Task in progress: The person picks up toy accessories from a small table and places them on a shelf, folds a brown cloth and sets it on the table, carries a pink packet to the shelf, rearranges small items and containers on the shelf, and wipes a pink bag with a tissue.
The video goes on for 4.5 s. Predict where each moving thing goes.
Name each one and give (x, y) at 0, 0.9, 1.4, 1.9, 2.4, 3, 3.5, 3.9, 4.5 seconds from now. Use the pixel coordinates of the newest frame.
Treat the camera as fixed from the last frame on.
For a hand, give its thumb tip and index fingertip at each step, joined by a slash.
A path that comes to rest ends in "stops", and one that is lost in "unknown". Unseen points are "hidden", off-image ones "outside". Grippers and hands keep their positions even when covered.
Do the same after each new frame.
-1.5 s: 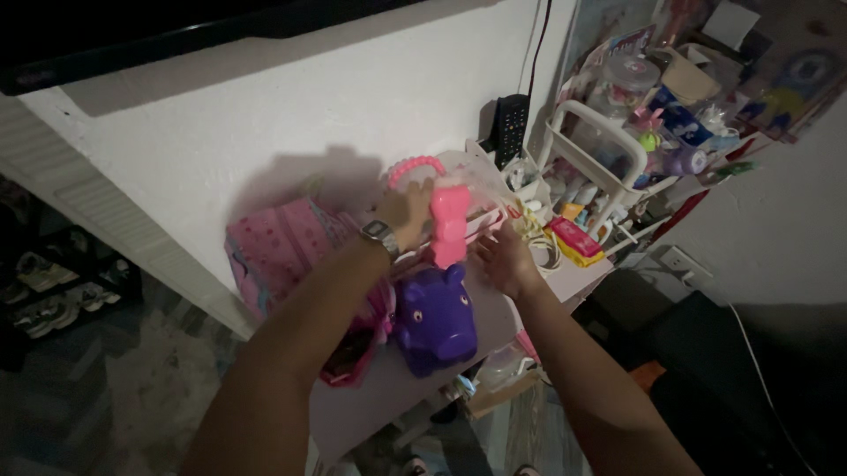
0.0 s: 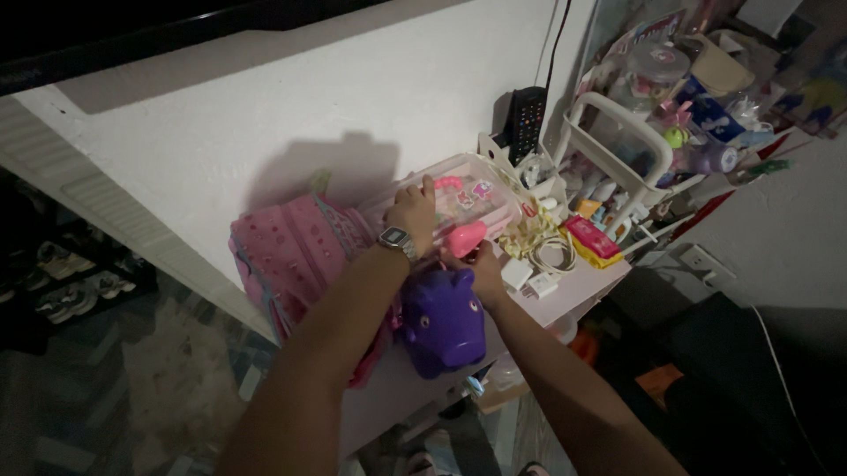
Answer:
clear plastic case with pink bow: (447, 212) (452, 208) (433, 200) stops
purple piggy bank: (443, 321) (443, 321) (457, 309) (453, 310) (433, 318) stops
pink Hello Kitty backpack: (310, 278) (310, 278) (310, 278) (310, 278) (310, 278) (306, 298) (234, 311) (225, 298) (256, 303)
left hand: (426, 218)/(425, 175) (428, 218)/(422, 179) (427, 332)/(462, 264) (420, 326)/(461, 272) (351, 192)/(306, 170) (269, 212)/(262, 228) (231, 218)/(234, 187) (247, 189)/(249, 171) (259, 221)/(251, 209)
right hand: (443, 253)/(468, 245) (466, 238)/(455, 264) (492, 347)/(485, 283) (450, 345)/(468, 267) (485, 327)/(462, 256) (368, 254)/(339, 237) (276, 262)/(244, 247) (250, 278)/(219, 256) (336, 258)/(335, 249)

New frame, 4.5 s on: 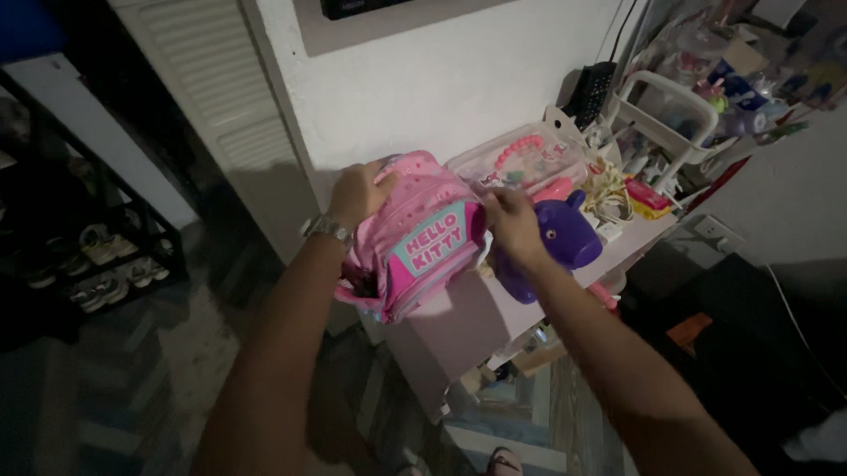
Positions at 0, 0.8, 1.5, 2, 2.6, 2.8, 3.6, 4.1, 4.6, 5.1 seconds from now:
pink Hello Kitty backpack: (413, 235) (412, 232) (408, 222) (416, 223) (409, 219) (409, 225) (421, 225) (419, 222) (435, 251) (435, 251)
white diaper: hidden hidden (525, 174) (606, 146) (602, 136) (605, 137) (589, 155) (588, 151) (566, 155) (549, 164)
left hand: (395, 175)/(382, 168) (379, 172)/(373, 184) (368, 160)/(358, 164) (387, 150)/(376, 152) (376, 153)/(369, 155) (383, 160)/(382, 157) (400, 155)/(391, 158) (395, 155)/(388, 144) (508, 159)/(488, 120) (492, 174)/(503, 125)
right hand: (483, 193)/(473, 191) (495, 234)/(479, 241) (533, 153)/(544, 124) (632, 132)/(668, 77) (631, 123)/(662, 69) (632, 122)/(663, 66) (621, 137)/(644, 93) (622, 134)/(646, 93) (622, 137)/(653, 80) (564, 166)/(560, 136)

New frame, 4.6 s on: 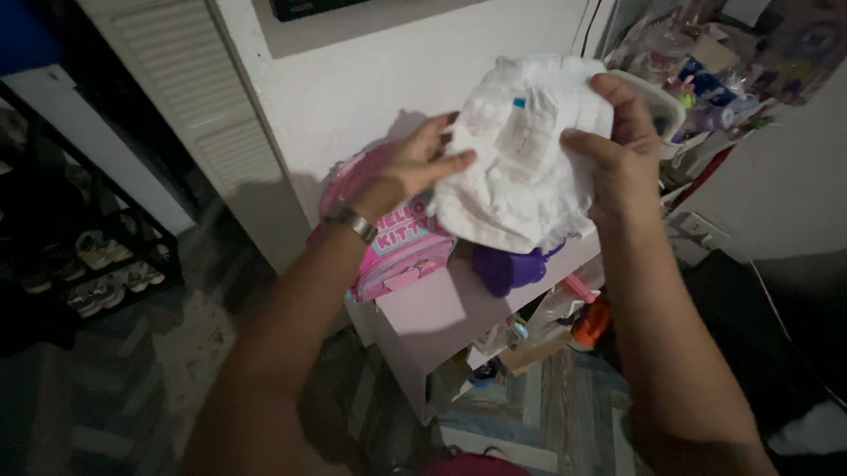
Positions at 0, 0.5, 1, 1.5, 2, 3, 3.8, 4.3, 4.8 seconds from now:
pink Hello Kitty backpack: (394, 231) (394, 231) (394, 231) (394, 231) (378, 236) (376, 233) (399, 223) (387, 226) (389, 231)
white diaper: (521, 153) (505, 162) (466, 168) (432, 138) (430, 223) (416, 227) (423, 232) (415, 223) (449, 141)
left hand: (471, 159)/(453, 122) (450, 172)/(460, 126) (403, 157)/(413, 126) (406, 165)/(399, 146) (350, 257)/(345, 256) (372, 196)/(369, 205) (465, 168)/(458, 172) (423, 159)/(425, 159) (379, 227)/(364, 182)
right hand: (566, 134)/(590, 81) (518, 163)/(516, 136) (497, 153)/(491, 139) (444, 171)/(438, 127) (428, 238)/(426, 214) (416, 243)/(416, 213) (416, 237)/(416, 210) (416, 235)/(418, 206) (447, 163)/(454, 141)

